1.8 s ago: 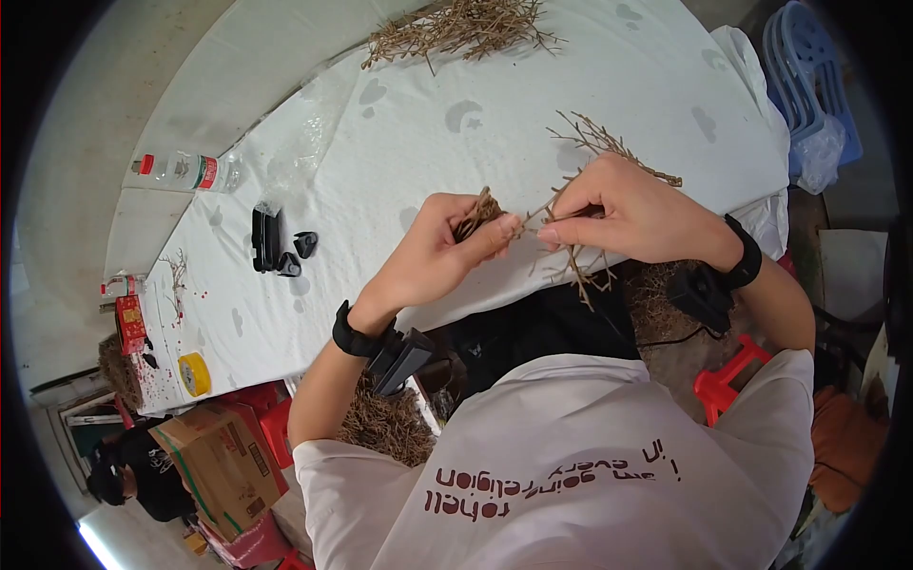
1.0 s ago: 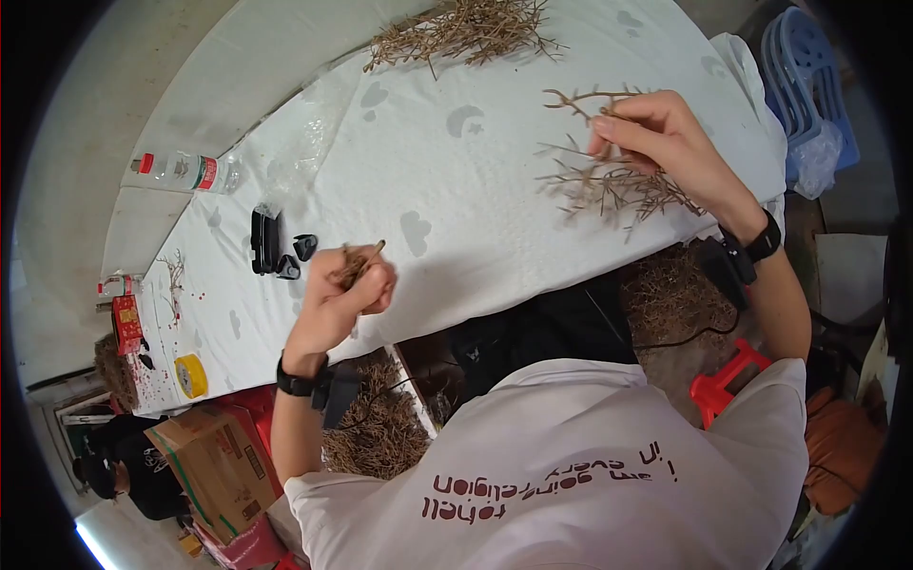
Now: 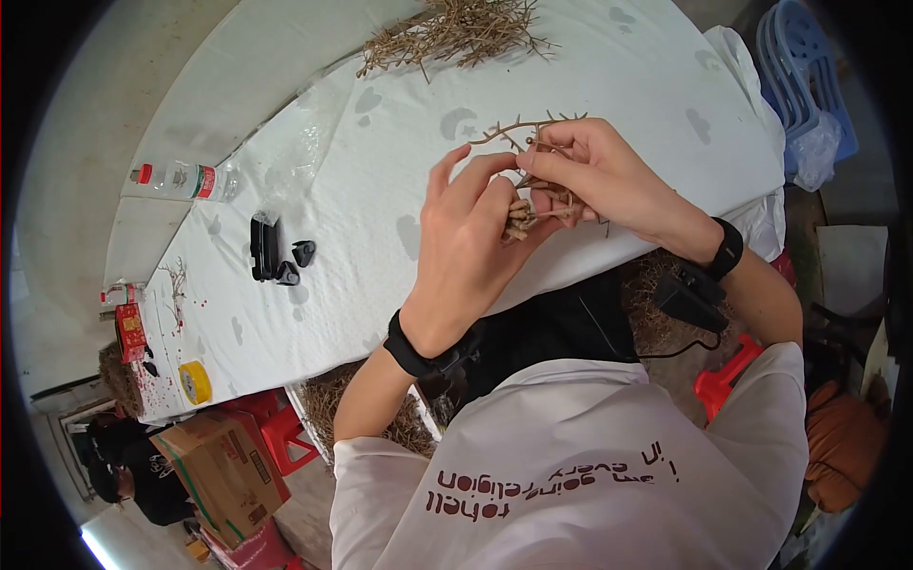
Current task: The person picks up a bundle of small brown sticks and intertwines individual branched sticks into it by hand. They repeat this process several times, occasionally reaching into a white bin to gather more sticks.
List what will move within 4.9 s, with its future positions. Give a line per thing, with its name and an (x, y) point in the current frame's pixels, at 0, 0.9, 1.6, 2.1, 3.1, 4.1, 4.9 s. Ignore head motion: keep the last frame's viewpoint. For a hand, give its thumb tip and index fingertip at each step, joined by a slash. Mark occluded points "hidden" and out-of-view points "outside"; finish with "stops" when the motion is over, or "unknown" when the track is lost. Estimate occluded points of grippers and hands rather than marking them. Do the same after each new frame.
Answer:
bundle of short brown sticks: (518, 219) (501, 197) (429, 256) (476, 248) (501, 164) (503, 198) (421, 277)
branched brown twig: (549, 168) (554, 150) (687, 94) (642, 130) (608, 181) (572, 173) (625, 182)
left hand: (541, 203)/(503, 210) (532, 198)/(520, 189) (443, 260)/(433, 269) (538, 258)/(486, 253) (562, 184)/(517, 191) (544, 202)/(531, 218) (445, 292)/(440, 288)
right hand: (521, 152)/(530, 188) (529, 140)/(532, 165) (679, 28)/(666, 35) (638, 15)/(601, 37) (591, 124)/(578, 112) (553, 201)/(559, 186) (623, 219)/(637, 205)

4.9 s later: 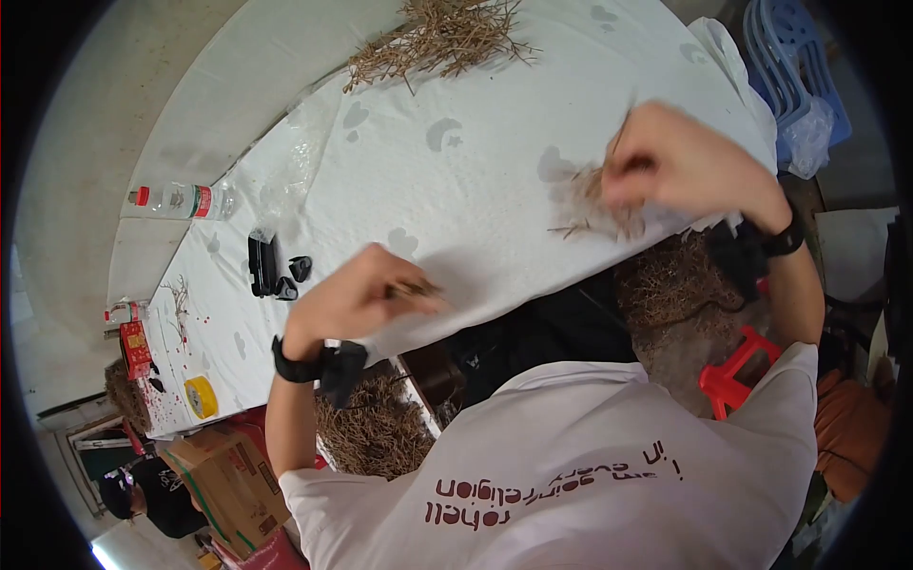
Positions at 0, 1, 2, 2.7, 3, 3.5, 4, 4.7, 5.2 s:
bundle of short brown sticks: (411, 289) (508, 243) (386, 282) (448, 195) (457, 192) (463, 217) (473, 270) (394, 248) (522, 231)
branched brown twig: (606, 185) (560, 227) (624, 137) (542, 151) (540, 152) (545, 209) (556, 219) (573, 165) (550, 139)
left hand: (434, 303)/(430, 299) (536, 272)/(528, 239) (409, 294)/(395, 302) (527, 198)/(512, 198) (519, 197)/(510, 193) (515, 224)/(487, 236) (502, 292)/(493, 279) (455, 261)/(431, 231) (549, 252)/(528, 205)
right hand: (605, 223)/(620, 208) (545, 231)/(550, 240) (623, 122)/(629, 143) (521, 133)/(526, 149) (528, 168)/(532, 159) (539, 244)/(544, 217) (562, 269)/(567, 244) (563, 179)/(556, 163) (531, 168)/(525, 158)

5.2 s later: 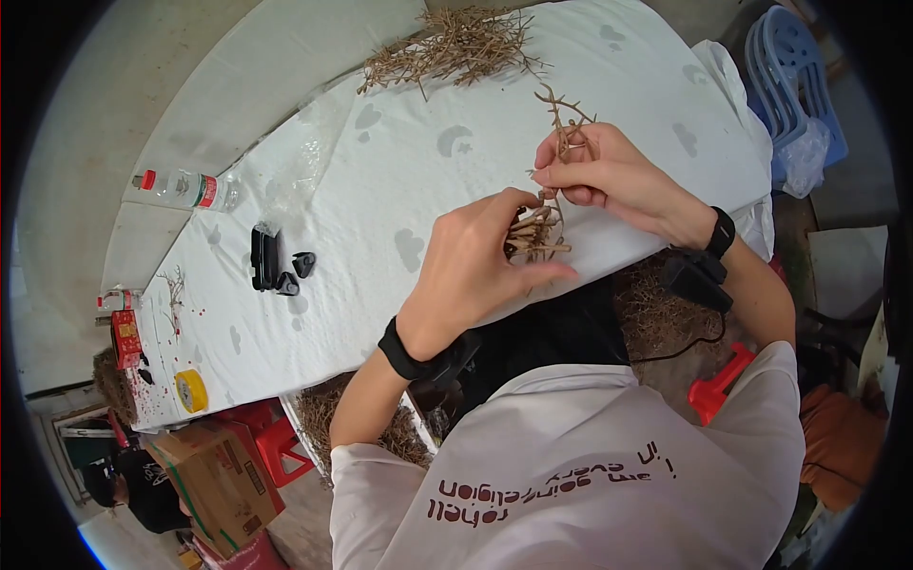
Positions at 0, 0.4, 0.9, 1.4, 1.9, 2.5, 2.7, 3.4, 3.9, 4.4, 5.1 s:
bundle of short brown sticks: (531, 235) (503, 237) (484, 255) (509, 299) (448, 268) (511, 304) (448, 315) (310, 473) hidden hidden hidden
branched brown twig: (561, 150) (573, 157) (583, 207) (600, 238) (735, 171) hidden hidden hidden hidden hidden hidden
left hand: (555, 256)/(537, 210) (530, 234)/(529, 211) (506, 260)/(507, 245) (474, 310)/(507, 274) (465, 269)/(476, 251) (527, 308)/(533, 287) (482, 316)/(479, 297) (288, 468)/(291, 466) (376, 501)/(386, 498) (386, 517)/(401, 511) (276, 387)/(267, 382)
right hand: (542, 176)/(536, 167) (549, 193)/(543, 190) (569, 242)/(573, 237) (586, 244)/(602, 238) (761, 206)/(704, 151) (745, 313)/(760, 297) (732, 317)/(756, 316) (644, 284)/(657, 277) (642, 276)/(652, 269) (632, 277)/(642, 266) (567, 195)/(577, 179)

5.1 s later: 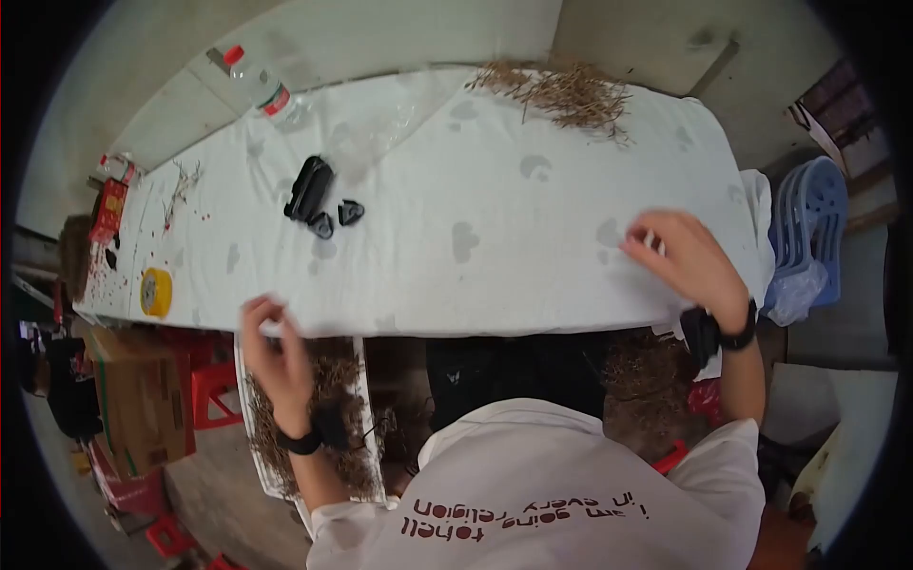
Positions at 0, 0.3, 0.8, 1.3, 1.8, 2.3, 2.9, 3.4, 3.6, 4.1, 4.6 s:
pile of branched brown twigs: (559, 94) (536, 88) (566, 79) (587, 109) stops
branched brown twig: hidden hidden hidden (586, 167) (608, 257) (607, 281) (609, 282) (603, 312) (641, 324) (620, 270) (631, 284)
bundle of short brown sticks: hidden hidden hidden hidden hidden hidden hidden (554, 269) (477, 249) (544, 228) (535, 228)
left hand: (283, 318)/(277, 308) (538, 212)/(533, 197) (531, 76)/(509, 35) (534, 145)/(527, 141) (592, 198)/(597, 198) (575, 254)/(581, 253) (570, 251)/(556, 273) (552, 269)/(542, 272) (486, 267)/(476, 264) (586, 273)/(549, 244) (561, 242)/(539, 240)
right hand: (633, 247)/(641, 238) (575, 101)/(576, 84) (612, 42)/(599, 24) (672, 204)/(664, 165) (627, 245)/(610, 205) (600, 280)/(604, 264) (581, 269)/(596, 271) (575, 304)/(586, 311) (612, 319)/(626, 319) (603, 228)/(596, 254) (607, 253)/(603, 278)

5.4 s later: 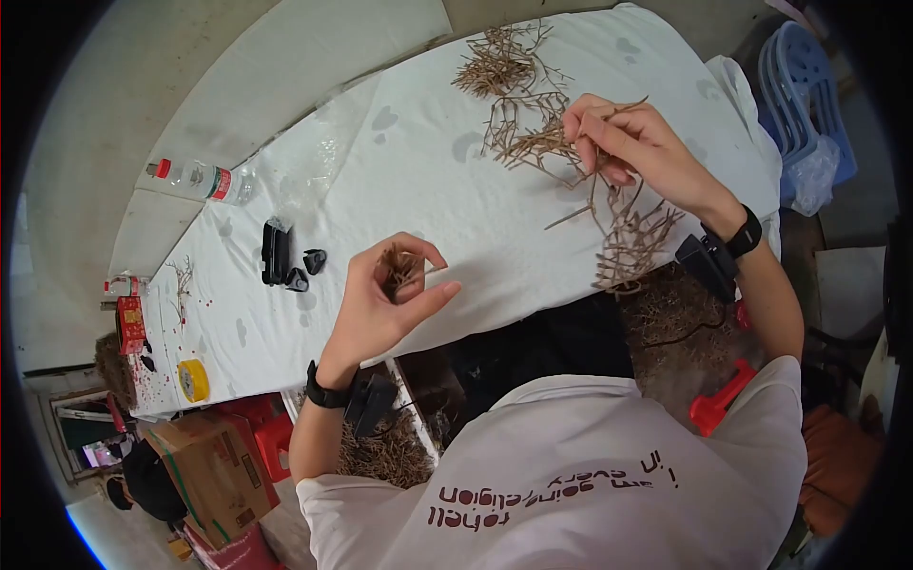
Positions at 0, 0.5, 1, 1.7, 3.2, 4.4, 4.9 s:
branched brown twig: (599, 192) (584, 230) (602, 243) (600, 253) (633, 274) (591, 264) (591, 271)
bundle of short brown sticks: (397, 268) (447, 180) (443, 170) (475, 202) (457, 295) (509, 230) (497, 234)
left hand: (447, 277)/(420, 278) (509, 198)/(456, 209) (503, 181)/(472, 190) (528, 217)/(471, 219) (454, 300)/(451, 299) (543, 236)/(538, 256) (529, 217)/(543, 231)
right hand: (583, 124)/(591, 163) (596, 230)/(602, 223) (604, 200)/(577, 193) (561, 218)/(557, 196) (588, 245)/(601, 251) (580, 224)/(537, 213) (586, 233)/(525, 217)

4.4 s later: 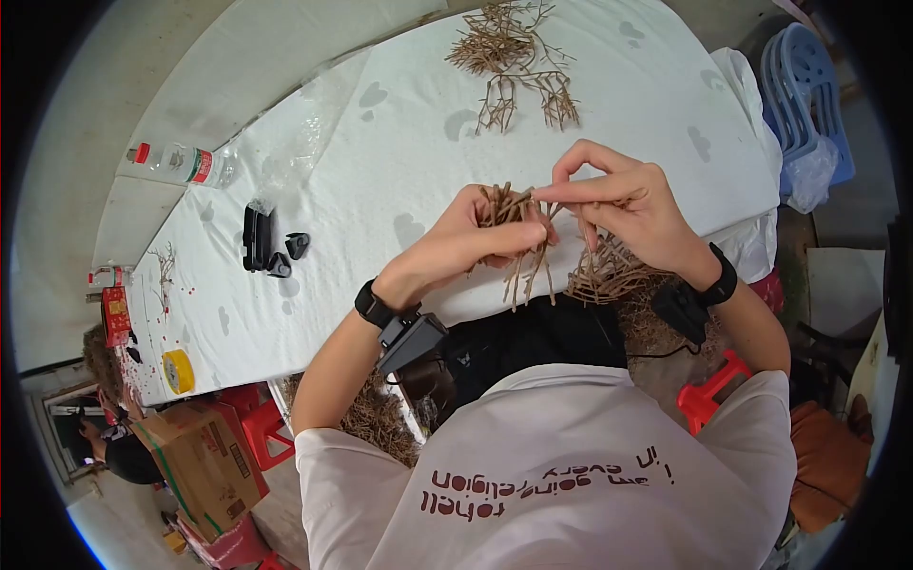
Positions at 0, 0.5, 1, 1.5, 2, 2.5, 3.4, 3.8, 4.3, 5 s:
branched brown twig: (595, 254) (594, 261) (602, 268) (650, 228) (639, 203) (619, 194) (593, 237) (606, 268) (617, 197) (603, 203)
bundle of short brown sticks: (506, 214) (493, 218) (484, 217) (367, 249) (492, 197) (506, 212) (485, 217) (509, 271) (427, 242) (470, 199)
left hand: (545, 222)/(537, 243) (529, 201)/(543, 217) (510, 211)/(508, 229) (405, 259)/(403, 262) (541, 234)/(521, 218) (554, 228)/(541, 215) (524, 239)/(522, 226) (503, 270)/(510, 255) (474, 258)/(447, 259) (532, 210)/(485, 215)
right hand: (584, 210)/(539, 197) (590, 220)/(525, 201) (550, 251)/(559, 253) (616, 173)/(631, 192) (629, 122)/(629, 164) (617, 170)/(620, 147) (558, 220)/(554, 226) (567, 258)/(582, 274) (601, 171)/(611, 182) (594, 213)/(600, 211)

